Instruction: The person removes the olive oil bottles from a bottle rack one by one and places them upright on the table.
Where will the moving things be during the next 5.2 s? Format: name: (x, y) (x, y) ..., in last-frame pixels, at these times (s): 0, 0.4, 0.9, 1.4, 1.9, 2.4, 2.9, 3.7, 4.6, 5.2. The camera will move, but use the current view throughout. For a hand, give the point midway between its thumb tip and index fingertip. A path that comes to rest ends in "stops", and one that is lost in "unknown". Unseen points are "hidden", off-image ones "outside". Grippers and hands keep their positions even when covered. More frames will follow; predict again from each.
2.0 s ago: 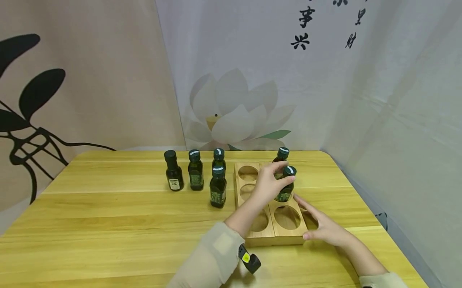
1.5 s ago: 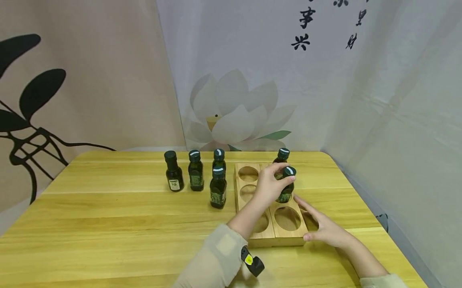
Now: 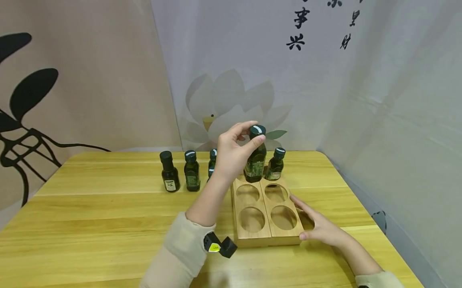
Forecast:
dark green olive oil bottle: (255, 155) (235, 147) (208, 144) (189, 149) (187, 164) (188, 176) (190, 185) (192, 189) stops
left hand: (258, 131) (236, 121) (206, 118) (187, 124) (182, 141) (184, 155) (187, 166) (187, 162) (254, 164) (271, 150)

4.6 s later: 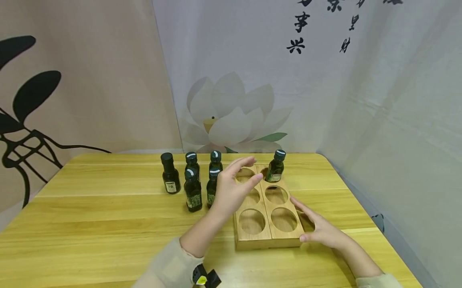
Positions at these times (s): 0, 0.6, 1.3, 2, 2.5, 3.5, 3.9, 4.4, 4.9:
dark green olive oil bottle: (276, 167) (276, 167) (276, 167) (277, 167) (274, 167) (270, 148) (260, 144) (235, 138) (207, 139)
left hand: (255, 166) (271, 152) (276, 148) (279, 151) (276, 151) (272, 125) (263, 118) (235, 110) (204, 108)

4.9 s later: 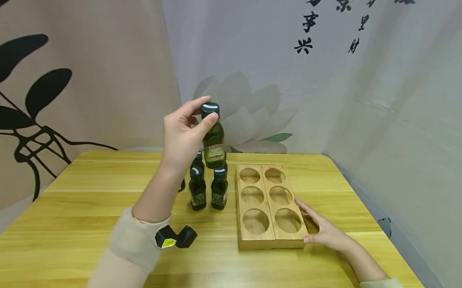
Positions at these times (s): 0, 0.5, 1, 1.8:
dark green olive oil bottle: (213, 138) (181, 143) (164, 154) (168, 180)
left hand: (211, 107) (175, 113) (157, 127) (162, 157)

